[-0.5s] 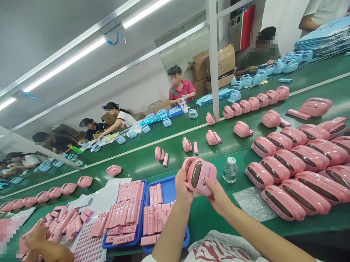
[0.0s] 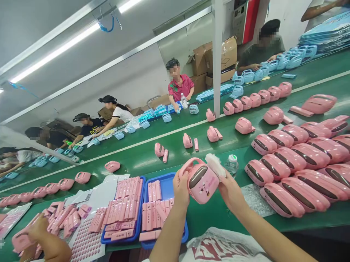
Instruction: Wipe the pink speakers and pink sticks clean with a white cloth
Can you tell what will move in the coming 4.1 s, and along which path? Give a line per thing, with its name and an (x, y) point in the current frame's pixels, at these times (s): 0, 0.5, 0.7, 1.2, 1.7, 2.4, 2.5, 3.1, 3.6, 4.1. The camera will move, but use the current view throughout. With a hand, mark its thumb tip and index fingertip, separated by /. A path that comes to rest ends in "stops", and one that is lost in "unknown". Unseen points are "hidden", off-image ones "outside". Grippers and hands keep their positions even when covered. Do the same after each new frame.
white cloth: (215, 165) (213, 165) (217, 170) (207, 159) (205, 167) (194, 176) (197, 176) (205, 169) (215, 162) (205, 177)
pink speaker with handle: (201, 181) (199, 180) (201, 180) (204, 179) (211, 188) (201, 192) (205, 194) (197, 187) (206, 186) (192, 181)
left hand: (188, 171)/(191, 170) (188, 170)/(192, 165) (193, 172)/(201, 167) (195, 171)/(199, 165) (203, 182)/(195, 167) (211, 211)/(189, 173) (213, 213)/(192, 178) (206, 201)/(182, 180) (207, 198)/(194, 182) (195, 186)/(193, 179)
right hand: (216, 175)/(209, 164) (217, 181)/(215, 163) (214, 187)/(216, 173) (222, 176)/(209, 164) (215, 174)/(216, 174) (206, 198)/(194, 177) (204, 187)/(194, 179) (213, 171)/(206, 171) (219, 171)/(212, 164) (206, 199)/(198, 187)

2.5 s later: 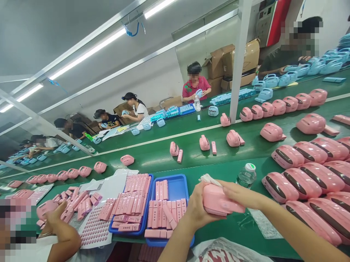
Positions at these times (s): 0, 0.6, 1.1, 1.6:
white cloth: (210, 180) (219, 173) (231, 168) (219, 181)
pink speaker with handle: (219, 199) (211, 191) (219, 191) (204, 184)
left hand: (226, 221)/(205, 180) (220, 207)/(194, 181) (221, 203)/(206, 185) (208, 189)/(205, 182)
right hand: (219, 192)/(207, 182) (228, 177)/(220, 176) (235, 177)/(227, 169) (219, 205)/(210, 192)

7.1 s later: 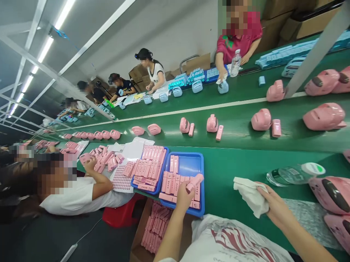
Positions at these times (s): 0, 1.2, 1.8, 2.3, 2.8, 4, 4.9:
white cloth: hidden (259, 192) (244, 218) (259, 214) (256, 210) (271, 201) (277, 198)
pink stick: (195, 182) (232, 191) (220, 176) (214, 173) stops
left hand: (193, 189)/(191, 182) (219, 168)/(235, 171) (224, 170)/(219, 164) (215, 163)/(210, 158) unknown

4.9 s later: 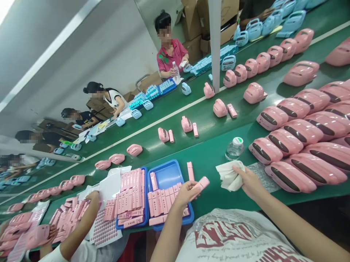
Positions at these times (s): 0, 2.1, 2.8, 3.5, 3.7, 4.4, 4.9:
white cloth: (230, 175) (225, 191) (214, 180) (203, 169) (224, 192) (213, 177) (213, 176)
pink stick: (200, 186) (195, 168) stops
pink stick: hidden (163, 190) (203, 190) (202, 186) (212, 185) (202, 173) (202, 173)
left hand: (202, 188)/(200, 185) (168, 189)/(165, 187) (198, 190)/(205, 181) (200, 179)/(208, 182) (216, 189)/(209, 176) unknown
right hand: (230, 165)/(228, 166) (220, 180)/(220, 180) unknown

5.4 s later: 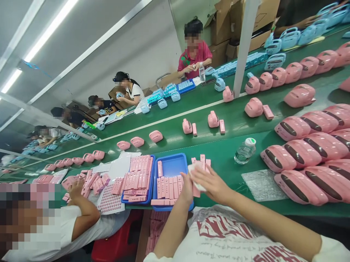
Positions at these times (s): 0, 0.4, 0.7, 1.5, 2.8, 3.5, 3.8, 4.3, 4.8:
white cloth: (198, 175) (222, 161) (193, 170) (174, 181) (224, 186) (174, 188) (199, 159) (180, 179) (202, 160)
pink stick: (196, 188) (200, 179) (194, 183) (171, 173) (210, 169) stops
pink stick: hidden hidden hidden hidden (185, 201) (182, 173) (184, 189) (190, 166) (189, 177)
left hand: (183, 170)/(201, 168) (194, 169)/(203, 173) (189, 162)/(199, 169) (172, 168)/(178, 173) (182, 204)/(181, 199) (161, 176)/(180, 171) (174, 180)/(181, 184) (183, 169)/(191, 169) (182, 167)/(192, 168)
right hand: (200, 185)/(190, 175) (230, 152)/(222, 146) (197, 184)/(188, 174) (176, 191)/(169, 179) (223, 175)/(221, 176) (176, 193)/(167, 183) (203, 153)/(199, 147) (185, 191)/(176, 176) (203, 154)/(199, 150)

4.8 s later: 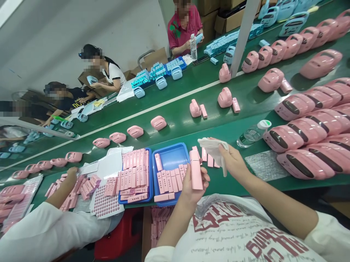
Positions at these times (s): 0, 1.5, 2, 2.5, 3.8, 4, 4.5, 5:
white cloth: (215, 151) (258, 124) hidden hidden (208, 162) (211, 177) (204, 168) (190, 161)
pink speaker with handle: (159, 123) (162, 122) (166, 145) (175, 166) (193, 177) (191, 180) (186, 162) (189, 168)
pink stick: (196, 170) (203, 158) (203, 158) (203, 158) hidden hidden hidden hidden
left hand: (190, 162)/(202, 161) (159, 121)/(157, 121) (159, 131)/(160, 129) (174, 148)/(171, 142) (191, 155)/(186, 151) (195, 155)/(193, 151) (193, 174)/(177, 156) (196, 175)/(183, 154)
right hand: (217, 144)/(208, 139) (257, 122)/(260, 119) unknown

